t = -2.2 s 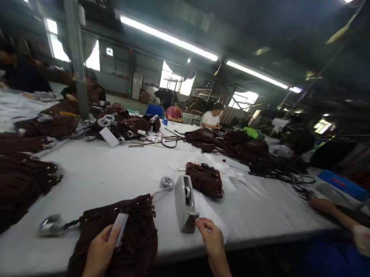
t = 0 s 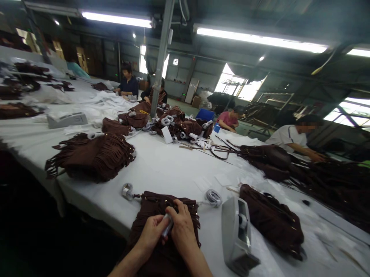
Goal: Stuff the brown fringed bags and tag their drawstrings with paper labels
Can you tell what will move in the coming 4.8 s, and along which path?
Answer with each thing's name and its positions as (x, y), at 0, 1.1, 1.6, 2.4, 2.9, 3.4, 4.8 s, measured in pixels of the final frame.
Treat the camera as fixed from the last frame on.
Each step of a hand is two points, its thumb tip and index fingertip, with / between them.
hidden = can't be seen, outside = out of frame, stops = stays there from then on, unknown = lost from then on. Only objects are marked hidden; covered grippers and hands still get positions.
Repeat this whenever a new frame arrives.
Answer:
left hand: (172, 216)/(170, 226) (167, 224)/(166, 228) (168, 233)/(166, 233) (167, 234)/(165, 233) (170, 230)/(169, 231) (169, 231)/(169, 230) (168, 229)/(168, 234)
right hand: (176, 219)/(167, 210) (169, 215)/(167, 218) (274, 256)/(265, 255) (248, 273)/(242, 276) (193, 246)/(189, 251) (169, 225)/(170, 238) (165, 245)/(159, 228)

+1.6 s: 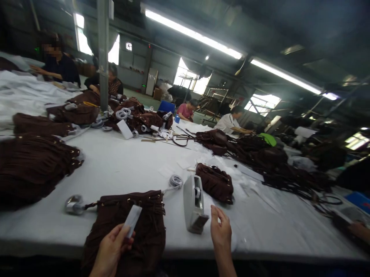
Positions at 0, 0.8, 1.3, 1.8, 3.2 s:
right hand: (213, 205)/(210, 207) (200, 224)/(198, 228) (155, 225)/(153, 231) (131, 217)/(134, 228) (130, 237)/(122, 225)

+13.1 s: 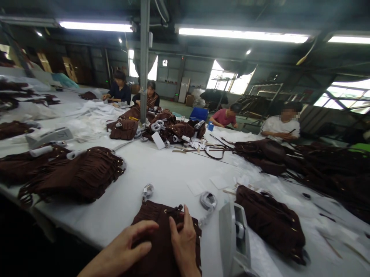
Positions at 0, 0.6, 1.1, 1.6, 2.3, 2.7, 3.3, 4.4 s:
brown fringed bag: (165, 240) (163, 249) (164, 252) (163, 253) (165, 254) (162, 253) (160, 259) (159, 244)
left hand: (145, 248)/(158, 225) (167, 219)/(169, 230) (172, 228)/(172, 240) (181, 231)/(175, 242) (178, 230)/(178, 237) (175, 233)/(176, 237) (161, 246)/(160, 241) (160, 244)/(155, 245)
right hand: (174, 216)/(182, 204) (174, 235)/(168, 226) (172, 233)/(169, 245) (169, 249)/(168, 261) (169, 255)/(166, 263) (176, 218)/(174, 223) (185, 255)/(180, 247) (177, 262)/(178, 244)

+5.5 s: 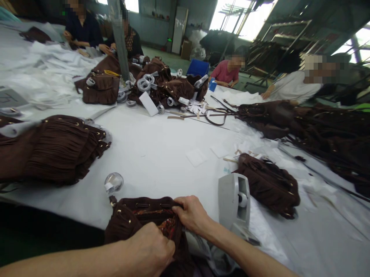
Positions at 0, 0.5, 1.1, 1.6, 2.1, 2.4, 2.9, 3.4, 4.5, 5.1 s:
brown fringed bag: (147, 235) (145, 245) (148, 245) (150, 243) (151, 241) (150, 237) (149, 233) (156, 231) (159, 230) (158, 238)
left hand: (168, 258)/(163, 258) (173, 214)/(160, 225) (175, 221)/(170, 216) (156, 211)/(154, 211) (137, 203)/(135, 203) (143, 206)/(143, 205) (135, 206)/(136, 203) (146, 191)/(150, 193) (170, 224)/(165, 222) (162, 195)/(161, 202)
right hand: (175, 207)/(174, 214) (175, 201)/(184, 211) (180, 220)/(187, 226) (185, 221)/(193, 231) (189, 224)/(192, 234) (164, 214)/(163, 208) (165, 205)/(169, 213) (170, 200)/(172, 206) (178, 230)/(186, 221) (180, 229)/(174, 226)

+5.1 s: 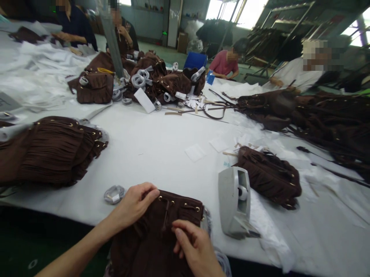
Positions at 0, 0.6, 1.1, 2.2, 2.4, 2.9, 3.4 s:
left hand: (160, 192)/(160, 199) (167, 223)/(168, 228) (165, 227)/(166, 238) (166, 234)/(169, 233) (168, 234)/(171, 234) (189, 213)/(183, 206) (182, 213)/(174, 213)
right hand: (179, 225)/(174, 222) (175, 213)/(169, 226) (162, 207)/(158, 213) (178, 206)/(173, 215) (195, 210)/(190, 211) (199, 193)/(191, 201) (198, 190)/(192, 197)

